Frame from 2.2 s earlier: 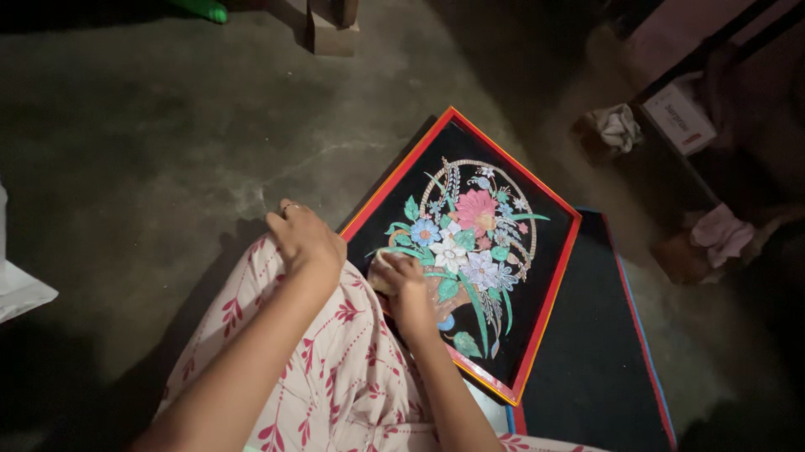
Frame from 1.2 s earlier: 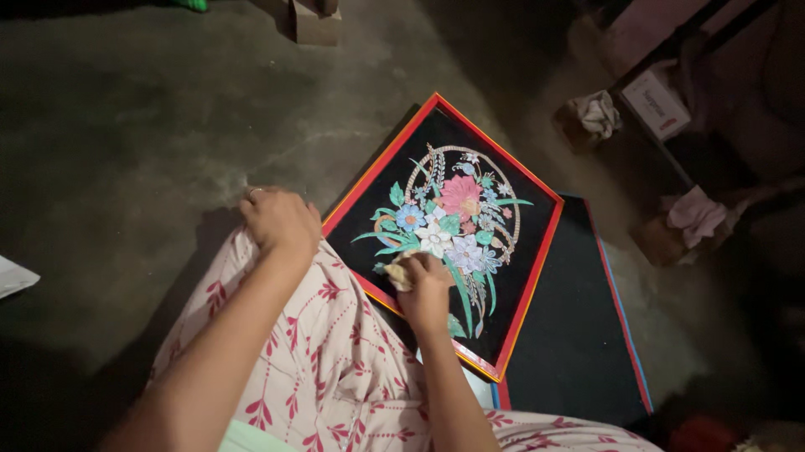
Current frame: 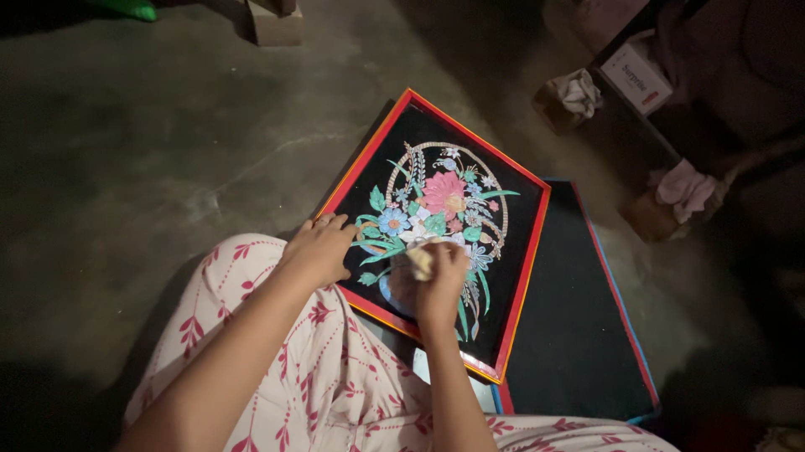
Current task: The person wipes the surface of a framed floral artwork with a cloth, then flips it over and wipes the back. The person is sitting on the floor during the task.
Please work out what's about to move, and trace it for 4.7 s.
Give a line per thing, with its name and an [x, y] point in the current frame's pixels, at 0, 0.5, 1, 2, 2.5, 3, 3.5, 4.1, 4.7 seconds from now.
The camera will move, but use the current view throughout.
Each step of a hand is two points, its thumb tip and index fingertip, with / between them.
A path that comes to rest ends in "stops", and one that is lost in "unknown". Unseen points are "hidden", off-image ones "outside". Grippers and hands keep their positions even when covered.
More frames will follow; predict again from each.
small yellow and blue cloth: [421, 261] [448, 252] [354, 272] [481, 284] [401, 231] [426, 127] [402, 134] [336, 261] [424, 221]
left hand: [345, 277]/[354, 229] [340, 274]/[352, 237] [335, 285]/[357, 240] [339, 271]/[346, 233] [360, 255]/[336, 191] [359, 201]/[356, 174] [361, 185]/[358, 179] [352, 176]/[348, 186] [363, 210]/[356, 172]
right hand: [425, 267]/[430, 243] [441, 265]/[448, 248] [357, 299]/[351, 283] [486, 288]/[489, 274] [407, 247]/[408, 221] [430, 126]/[432, 121] [397, 133]/[404, 130] [337, 268]/[330, 251] [423, 228]/[429, 210]

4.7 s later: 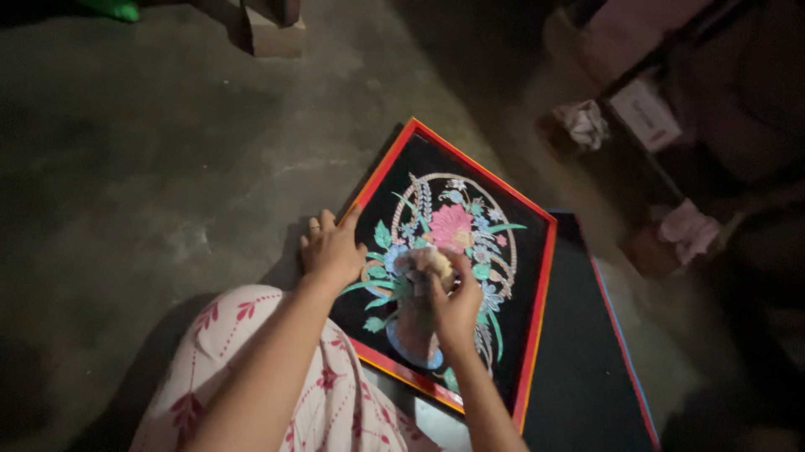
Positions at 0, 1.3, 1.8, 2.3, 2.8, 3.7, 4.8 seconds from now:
small yellow and blue cloth: [430, 265] [460, 176] [537, 225] [401, 176] [519, 249] [484, 408] [495, 354]
left hand: [362, 247]/[355, 205] [395, 214]/[382, 175] [395, 214]/[383, 175] [378, 207]/[381, 175] [378, 220]/[377, 180] [417, 415]/[451, 367] [379, 352]/[403, 350]
right hand: [429, 272]/[436, 252] [467, 179]/[464, 171] [539, 233]/[542, 226] [399, 195]/[394, 183] [517, 260]/[517, 247] [487, 391]/[491, 391] [506, 337]/[495, 345]

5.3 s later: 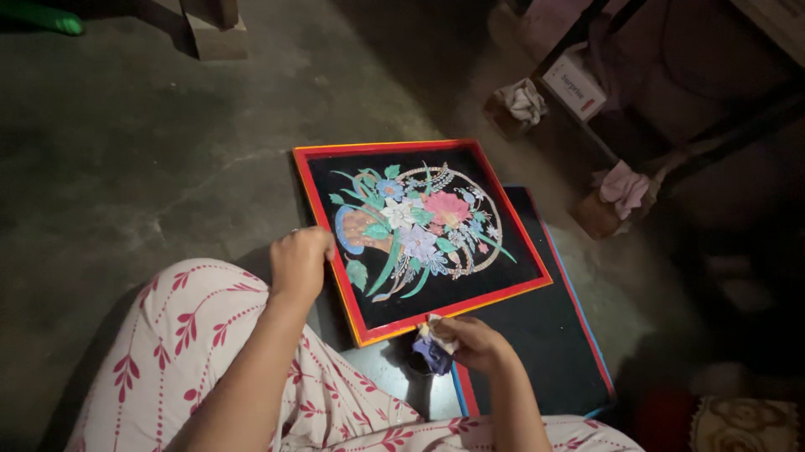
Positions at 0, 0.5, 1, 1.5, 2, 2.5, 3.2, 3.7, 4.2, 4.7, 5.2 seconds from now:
small yellow and blue cloth: [434, 345] [460, 322] [460, 279] [359, 313] [451, 280] [371, 299] [498, 283] [456, 273] [501, 276] [520, 264] [474, 281]
left hand: [324, 247]/[327, 254] [332, 250]/[317, 237] [330, 268]/[307, 235] [337, 272]/[306, 236] [337, 274]/[306, 235] [338, 272]/[304, 233] [336, 274]/[306, 230] [400, 317]/[402, 277] [400, 319]/[406, 277] [400, 318]/[406, 282] [398, 320]/[408, 290]
right hand: [444, 316]/[433, 323] [463, 303]/[451, 316] [457, 282]/[456, 278] [352, 331]/[358, 305] [453, 282]/[465, 273] [366, 301]/[375, 288] [511, 272]/[505, 274] [449, 273]/[461, 270] [505, 272]/[520, 273] [519, 263]/[523, 261] [479, 270]/[479, 273]

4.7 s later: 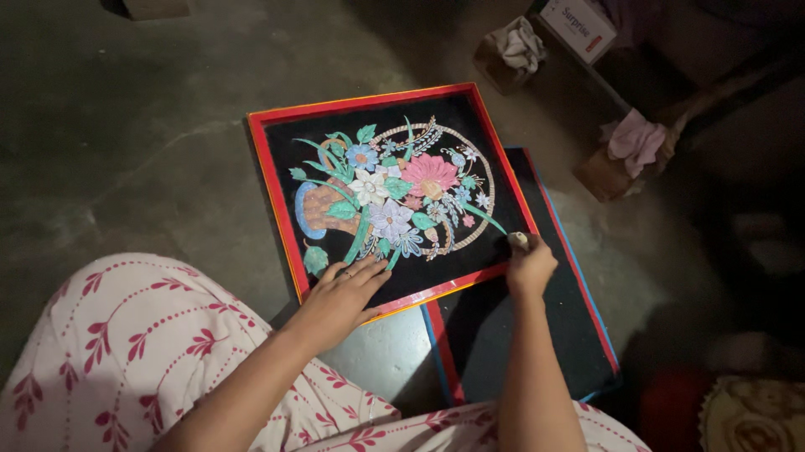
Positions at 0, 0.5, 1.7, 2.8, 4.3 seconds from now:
red-framed floral artwork: [392, 195] [392, 195] [413, 197] [436, 162] [538, 134]
small yellow and blue cloth: [518, 242] [467, 263] [475, 275] [467, 245] [604, 346]
left hand: [380, 313]/[386, 271] [377, 314]/[388, 280] [388, 328]/[396, 304] [565, 247]/[561, 217] outside
right hand: [517, 241]/[522, 239] [471, 252]/[472, 254] [481, 259]/[478, 263] [511, 241]/[523, 235] [573, 320]/[681, 264]

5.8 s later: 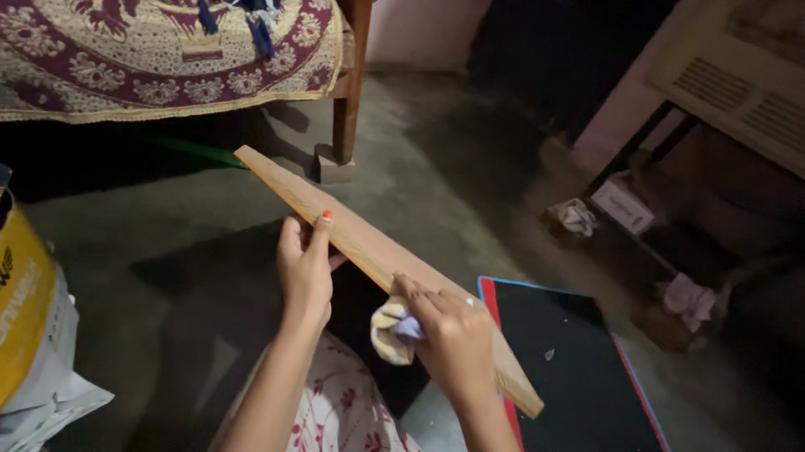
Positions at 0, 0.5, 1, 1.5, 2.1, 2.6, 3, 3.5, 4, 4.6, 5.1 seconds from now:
red-framed floral artwork: [384, 257] [350, 283] [329, 279] [325, 274] [321, 280] [308, 272] [310, 274] [311, 270] [313, 274] [321, 276] [320, 276]
small yellow and blue cloth: [396, 330] [343, 364] [319, 368] [398, 311] [263, 240] [233, 259] [249, 262] [292, 259] [301, 275] [309, 291] [340, 289]
left hand: [325, 214]/[325, 212] [282, 261]/[279, 252] [250, 274]/[255, 280] [244, 275]/[251, 287] [228, 272]/[241, 270] [219, 270]/[235, 267] [221, 271]/[237, 269] [227, 272]/[241, 275] stops
right hand: [412, 320]/[401, 276] [357, 358]/[347, 312] [317, 366]/[316, 326] [385, 319]/[395, 300] [277, 247]/[261, 230] [250, 263]/[240, 244] [261, 269]/[248, 253] [298, 268]/[284, 249] [306, 286]/[291, 270] [310, 301]/[301, 287] [342, 302]/[329, 286]

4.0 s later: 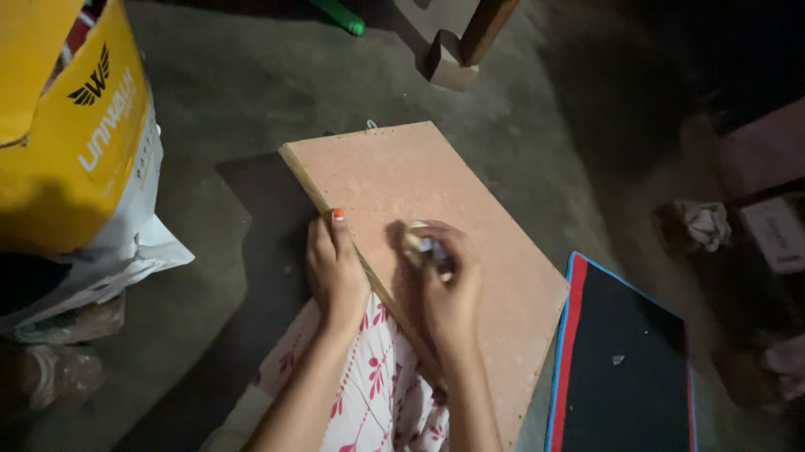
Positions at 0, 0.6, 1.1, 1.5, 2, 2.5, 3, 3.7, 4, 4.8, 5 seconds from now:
small yellow and blue cloth: [425, 247] [431, 272] [470, 283] [481, 298] [459, 324] [559, 346] [532, 349] [548, 382] [488, 361] [513, 400] [569, 367]
left hand: [337, 211]/[340, 212] [338, 213]/[343, 214] [337, 213]/[341, 212] [335, 214]/[339, 212] [337, 214]/[343, 211] [392, 234]/[360, 196] [431, 257]/[432, 233] [444, 266]/[442, 265] stops
right hand: [426, 262]/[416, 239] [428, 284]/[424, 264] [467, 299]/[459, 275] [476, 320]/[468, 294] [464, 344]/[460, 316] [547, 346]/[567, 332] [525, 348]/[533, 334] [540, 393]/[544, 370] [494, 386]/[491, 353] [517, 424]/[511, 391] [567, 377]/[574, 358]

